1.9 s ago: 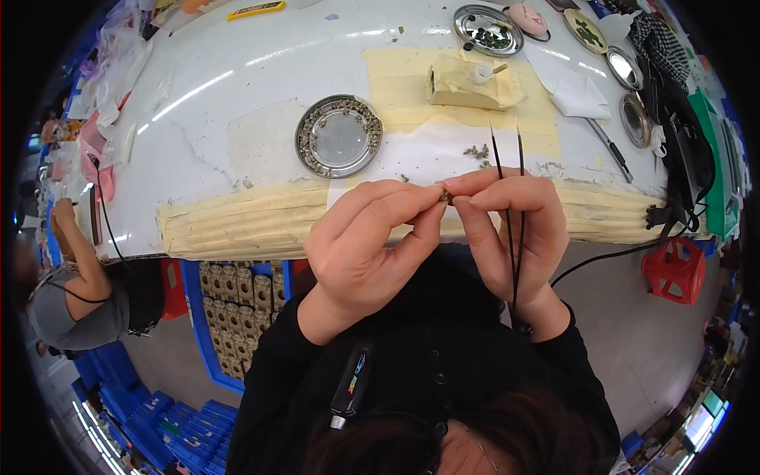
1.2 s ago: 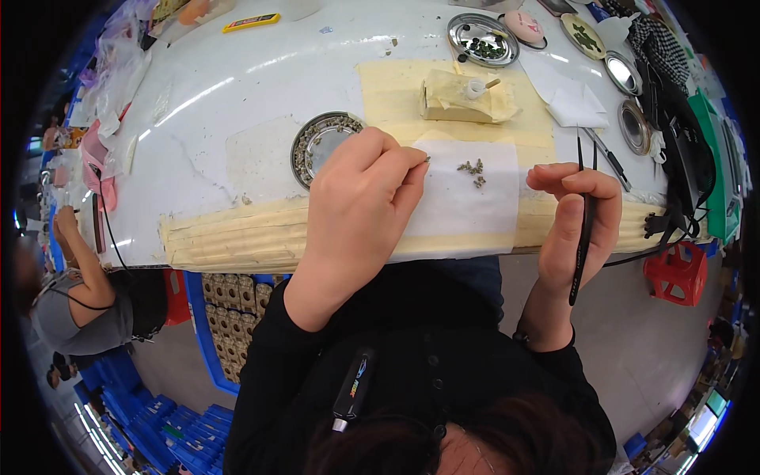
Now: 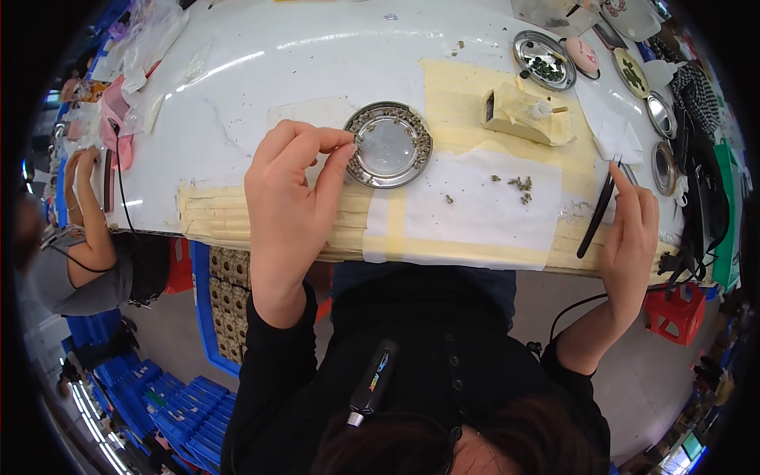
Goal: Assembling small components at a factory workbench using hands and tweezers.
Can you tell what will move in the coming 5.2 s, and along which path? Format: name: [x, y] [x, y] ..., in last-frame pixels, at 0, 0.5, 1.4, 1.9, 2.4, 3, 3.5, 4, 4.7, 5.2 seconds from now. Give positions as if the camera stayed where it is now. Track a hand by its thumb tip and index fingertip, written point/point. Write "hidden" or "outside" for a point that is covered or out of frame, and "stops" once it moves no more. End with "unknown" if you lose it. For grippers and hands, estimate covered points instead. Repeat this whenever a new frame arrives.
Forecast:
left hand: [345, 149]/[345, 143] [374, 128]/[368, 124] [450, 226]/[475, 223] [458, 224]/[469, 231] [462, 231]/[467, 229] [463, 232]/[467, 228] [464, 236]/[467, 226] [467, 230]/[470, 225] [465, 241]/[468, 227] [463, 230]/[462, 215]
right hand: [621, 211]/[616, 167] [569, 216]/[576, 198] [465, 243]/[481, 217] [468, 245]/[482, 223] [476, 243]/[488, 231] [482, 241]/[492, 222] [481, 236]/[490, 217] [480, 237]/[491, 223] [483, 238]/[491, 218] [490, 236]/[493, 213]

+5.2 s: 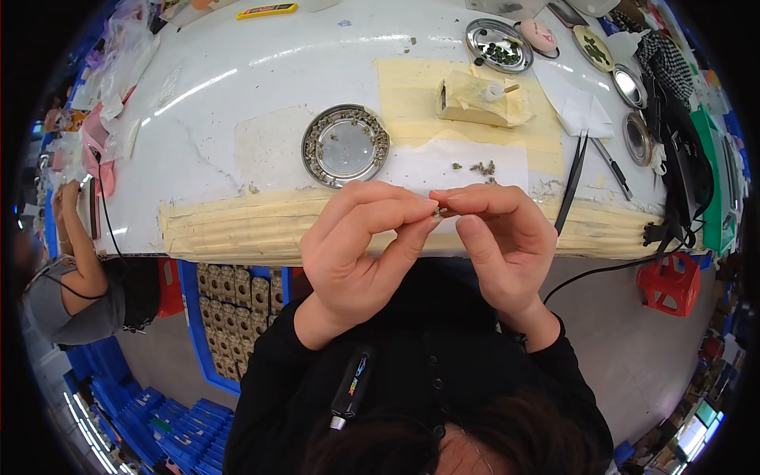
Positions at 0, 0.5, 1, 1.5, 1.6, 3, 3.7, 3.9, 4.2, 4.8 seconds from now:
small metal component: [442, 211] [443, 215] [442, 216] [439, 215] [439, 216] [411, 200] [435, 220] [440, 225] [444, 223] [447, 225]
left hand: [426, 219]/[421, 204] [429, 216]/[425, 200] [429, 218]/[427, 200] [424, 214]/[424, 198] [425, 215]/[426, 199] [392, 200]/[408, 193] [413, 217]/[432, 216] [421, 224]/[434, 218] [428, 227]/[439, 218] [432, 234]/[442, 220]
right hand: [454, 222]/[453, 199] [453, 218]/[448, 200] [449, 218]/[448, 203] [446, 214]/[449, 205] [446, 214]/[449, 205] [466, 207]/[469, 201] [457, 228]/[455, 201] [452, 228]/[448, 206] [458, 227]/[457, 207] [457, 226]/[460, 214]

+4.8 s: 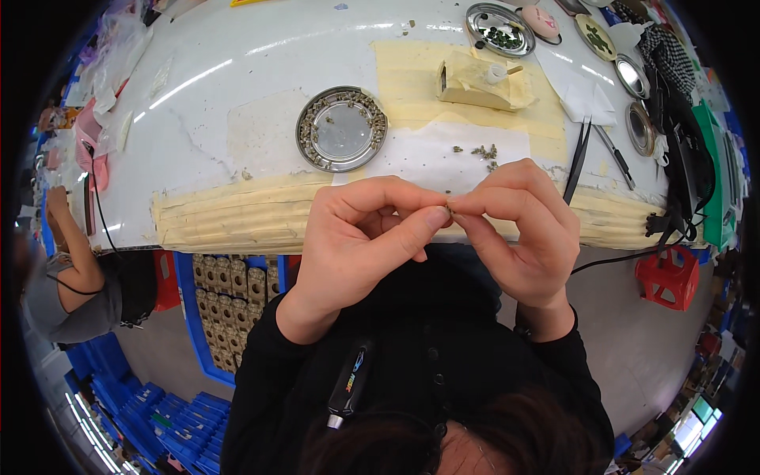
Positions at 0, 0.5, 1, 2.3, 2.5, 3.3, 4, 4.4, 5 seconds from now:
small metal component: [449, 209] [447, 207] [444, 205] [445, 199] [445, 198] [430, 193] [372, 174] [367, 56] [352, 58]
left hand: [432, 218]/[443, 204] [431, 212]/[437, 205] [433, 206]/[436, 205] [434, 213]/[436, 200] [435, 211]/[436, 198] [414, 199]/[416, 194] [356, 177]/[361, 172] [356, 57]/[346, 62] [338, 94]/[330, 89]
right hand: [459, 211]/[463, 198] [456, 209]/[458, 196] [457, 207]/[458, 197] [459, 205]/[459, 192] [459, 204]/[459, 191] [453, 197]/[453, 185] [459, 188]/[466, 184] [416, 71]/[415, 60] [387, 64]/[402, 58]

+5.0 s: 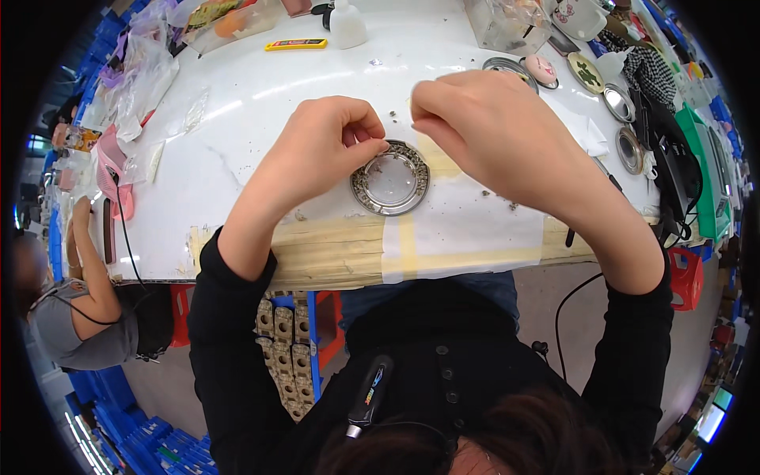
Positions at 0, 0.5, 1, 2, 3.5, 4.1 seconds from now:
small metal component: hidden hidden [443, 216] [469, 221] stops
left hand: [381, 146]/[373, 140] [377, 149]/[373, 141] [422, 209]/[424, 194] [462, 230]/[439, 157] [462, 231]/[464, 219] [464, 236]/[466, 216]
right hand: [432, 123]/[444, 119] [515, 209]/[527, 206] [454, 222]/[464, 208] [474, 222]/[479, 211] [482, 226]/[480, 214] [479, 226]/[484, 218]

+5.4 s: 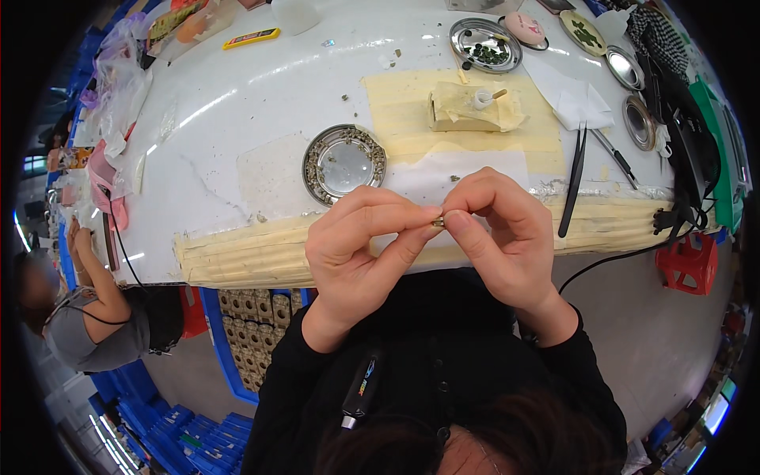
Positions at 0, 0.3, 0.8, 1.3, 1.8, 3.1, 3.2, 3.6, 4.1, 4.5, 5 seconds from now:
small metal component: [438, 221] [440, 220] [441, 220] [441, 219] [443, 222] [444, 218] [444, 218] [452, 206] [442, 213] stops
left hand: [425, 229]/[427, 211] [424, 227]/[425, 211] [431, 226]/[429, 209] [431, 224]/[427, 210] [431, 226]/[435, 208] [431, 221]/[432, 205] [432, 222]/[433, 206] [430, 230]/[429, 208] [425, 224]/[437, 200] [432, 225]/[432, 198] [429, 217]/[428, 203]
right hand: [446, 218]/[449, 217] [449, 220]/[452, 218] [448, 216]/[454, 216] [450, 212]/[452, 214] [455, 213]/[445, 215] [451, 214]/[452, 215] [451, 214]/[452, 215] [456, 207]/[465, 199] [447, 217]/[459, 200] [450, 208]/[457, 196] [445, 213]/[455, 204]

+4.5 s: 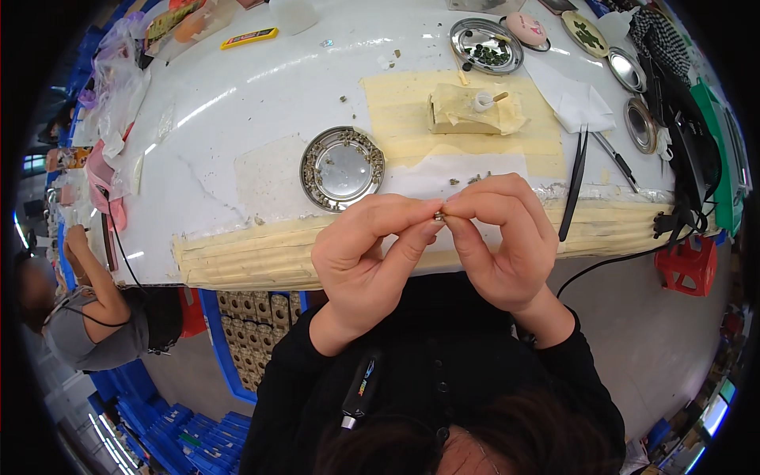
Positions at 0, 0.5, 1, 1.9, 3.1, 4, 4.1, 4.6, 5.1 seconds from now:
small metal component: [439, 217] [444, 222] [441, 221] [441, 193] [437, 192] [437, 191] [437, 191] [434, 193] [424, 196]
needle applicator with taped handle: [499, 96] [499, 96] [499, 96] [499, 96] [493, 173] [488, 173] [489, 173] [554, 124] [490, 90]
left hand: [430, 229]/[430, 203] [428, 222]/[427, 208] [431, 226]/[426, 214] [429, 200]/[431, 179] [427, 201]/[423, 184] [428, 201]/[424, 185] [427, 199]/[424, 183] [425, 201]/[425, 183] [417, 205]/[414, 184]
right hand: [448, 212]/[456, 201] [443, 217]/[454, 209] [448, 222]/[449, 207] [523, 142]/[527, 117] [515, 172]/[496, 159] [502, 172]/[493, 154] [507, 173]/[494, 156] [559, 125]/[552, 119] [458, 179]/[460, 162]

